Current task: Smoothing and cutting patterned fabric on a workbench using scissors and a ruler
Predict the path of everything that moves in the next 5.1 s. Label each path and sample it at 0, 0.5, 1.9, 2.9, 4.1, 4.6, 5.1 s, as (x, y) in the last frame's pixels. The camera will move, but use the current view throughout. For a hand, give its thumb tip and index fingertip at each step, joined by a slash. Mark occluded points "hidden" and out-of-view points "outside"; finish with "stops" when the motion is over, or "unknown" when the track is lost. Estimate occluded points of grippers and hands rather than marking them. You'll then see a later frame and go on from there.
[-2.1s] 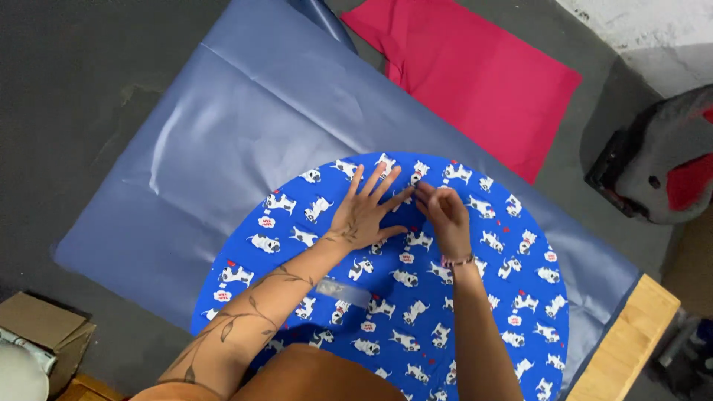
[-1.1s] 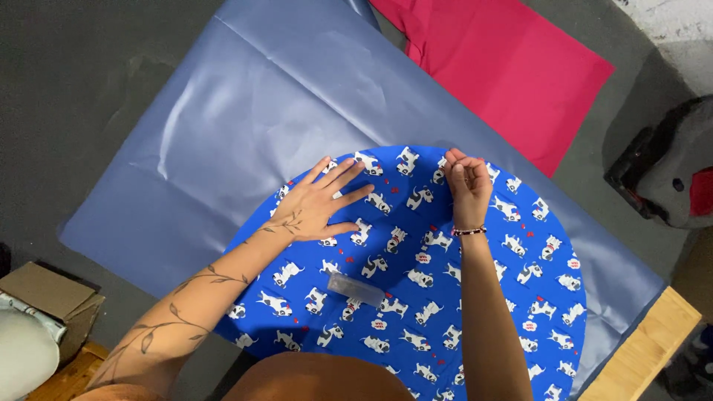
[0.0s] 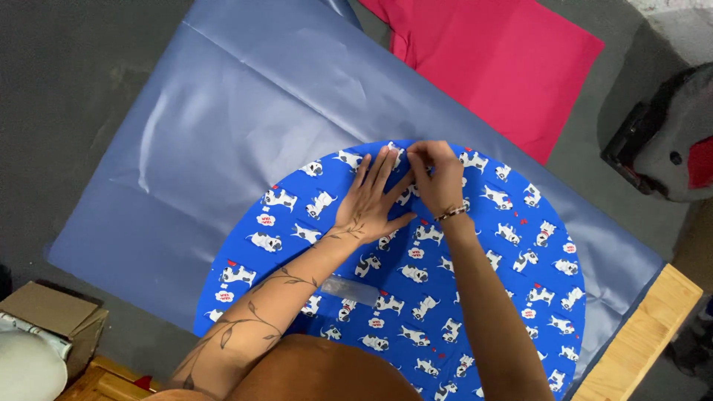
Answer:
small translucent pin container: (349, 291) (349, 291) (349, 291) (349, 291) (340, 367) (309, 398) (288, 376)
left hand: (419, 214)/(416, 168) (413, 208)/(400, 159) (388, 193)/(380, 181) (404, 208)/(398, 167) (354, 396)/(354, 369) outside outside/(305, 383)
right hand: (410, 151)/(410, 149) (399, 149)/(402, 144) (395, 143)/(395, 143) (446, 287)/(446, 296) (416, 357)/(425, 341) (426, 269)/(474, 254) (341, 353)/(338, 337)

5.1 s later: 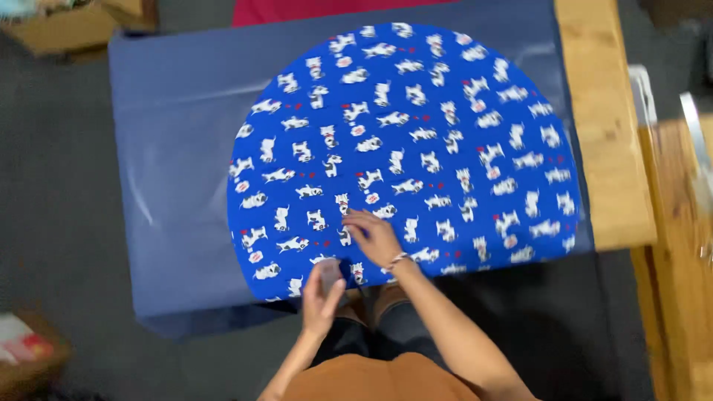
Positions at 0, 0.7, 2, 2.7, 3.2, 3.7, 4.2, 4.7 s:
small translucent pin container: (329, 275) (455, 239) (448, 245) (465, 237) (672, 217) outside outside outside
translucent container cover with hang tab: hidden (689, 188) (689, 188) (689, 188) (703, 186) outside outside outside
large metal scissors: hidden outside outside outside outside outside outside (691, 237)
left hand: (341, 282)/(336, 263) (478, 253)/(465, 240) (469, 259)/(462, 253) (487, 251)/(476, 236) (709, 234)/(690, 214) outside outside outside
right hand: (348, 228)/(340, 221) (478, 294)/(474, 288) (497, 299)/(515, 301) (554, 283)/(555, 288) (690, 189)/outside outside outside (689, 255)/(696, 261)

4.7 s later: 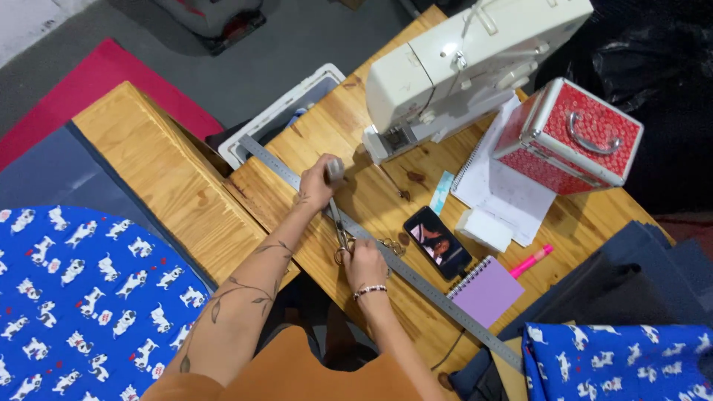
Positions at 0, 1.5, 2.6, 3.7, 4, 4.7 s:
large metal scissors: (341, 235) (247, 306) (251, 266) (209, 262) (210, 264) (201, 261)
left hand: (346, 182)/(339, 161) outside (202, 269)/(189, 273) (165, 267)/(170, 269) (160, 266)/(163, 274) (144, 267)/(156, 276)
right hand: (343, 254)/(355, 254) (241, 333)/(265, 334) (262, 287)/(266, 288) (206, 287)/(233, 288) (207, 290)/(229, 293) (194, 285)/(217, 284)

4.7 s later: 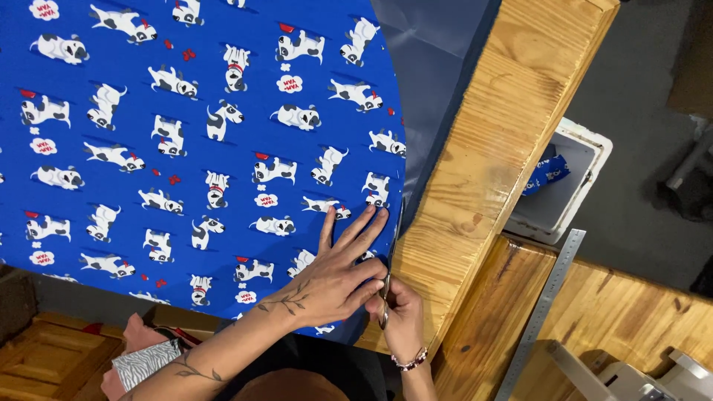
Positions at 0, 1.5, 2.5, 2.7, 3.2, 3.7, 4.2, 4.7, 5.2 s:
large metal scissors: (390, 271) (395, 245) (401, 227) (401, 227) (402, 211) (406, 192) (409, 180) (411, 177) (413, 161)
right hand: (367, 296)/(373, 303) (380, 283)/(384, 293) (381, 261)/(383, 273) (384, 259)/(383, 273) (391, 251)/(393, 263) (390, 231)/(403, 250) (397, 220)/(409, 241) (399, 216)/(409, 238) (401, 203)/(408, 221)

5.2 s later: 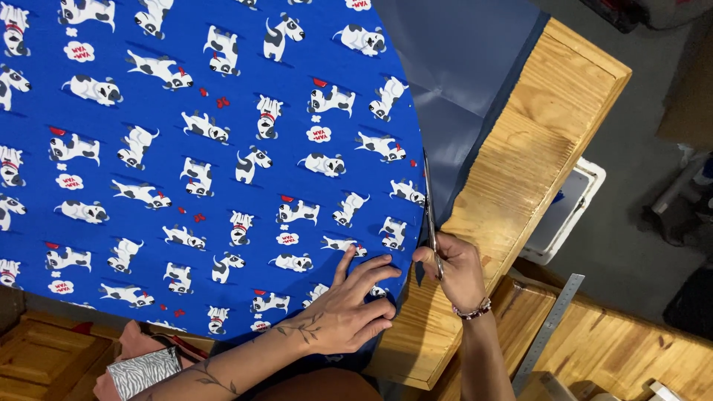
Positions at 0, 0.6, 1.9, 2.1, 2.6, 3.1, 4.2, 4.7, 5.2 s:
small translucent pin container: (559, 390) (559, 390) (559, 390) (559, 390) (559, 390) (552, 358) (476, 361) (496, 369) (483, 375)
translucent container cover with hang tab: (556, 387) (556, 387) (556, 387) (556, 387) (556, 387) (566, 372) outside (532, 396) outside
large metal scissors: (430, 215) (433, 209) (431, 209) (434, 261) (370, 241) stops
left hand: (391, 319)/(384, 320) (376, 103)/(355, 40) (348, 80)/(345, 60) (353, 82)/(344, 81) (328, 59)/(335, 64) (514, 374)/(537, 361) outside outside outside/(581, 377)
right hand: (414, 247)/(419, 264) (418, 241)/(425, 255) (415, 235)/(432, 254) (413, 286)/(429, 295) (412, 309)/(413, 299) (547, 353)/(551, 364) (454, 375)/(490, 367) (478, 385)/(517, 386) (462, 398)/(499, 387)

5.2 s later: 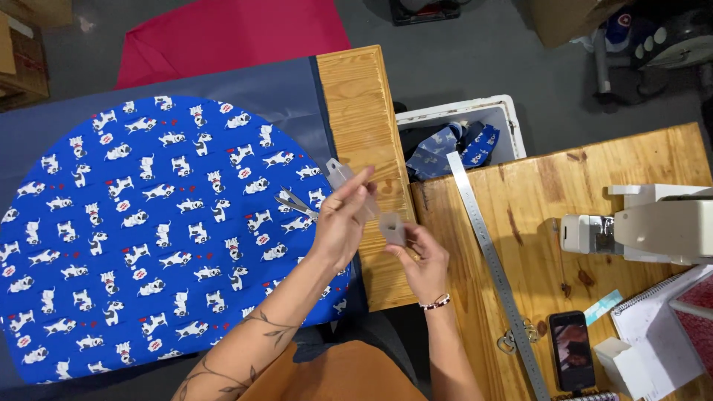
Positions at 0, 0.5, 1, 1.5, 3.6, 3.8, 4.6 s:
small translucent pin container: (392, 229) (405, 243) (436, 248) (523, 240) hidden hidden hidden
translucent container cover with hang tab: (345, 183) (393, 190) (439, 239) (522, 230) hidden hidden hidden
large metal scissors: (301, 207) (301, 207) (301, 207) (301, 207) (309, 139) (322, 147) (303, 140)
gray-blue backing fabric: (271, 91) (271, 91) (271, 91) (271, 91) (301, 98) (297, 98) (268, 85)
left hand: (367, 188)/(369, 169) (415, 206)/(437, 206) (441, 270)/(468, 273) (346, 262)/(356, 257) (361, 175)/(370, 136) (403, 140)/(400, 134) (357, 122)/(355, 118)
right hand: (381, 245)/(397, 226) (394, 252)/(410, 229) (414, 270)/(440, 240) (513, 247)/(541, 235) (347, 163)/(344, 167) (364, 161)/(361, 166) (329, 156)/(328, 164)

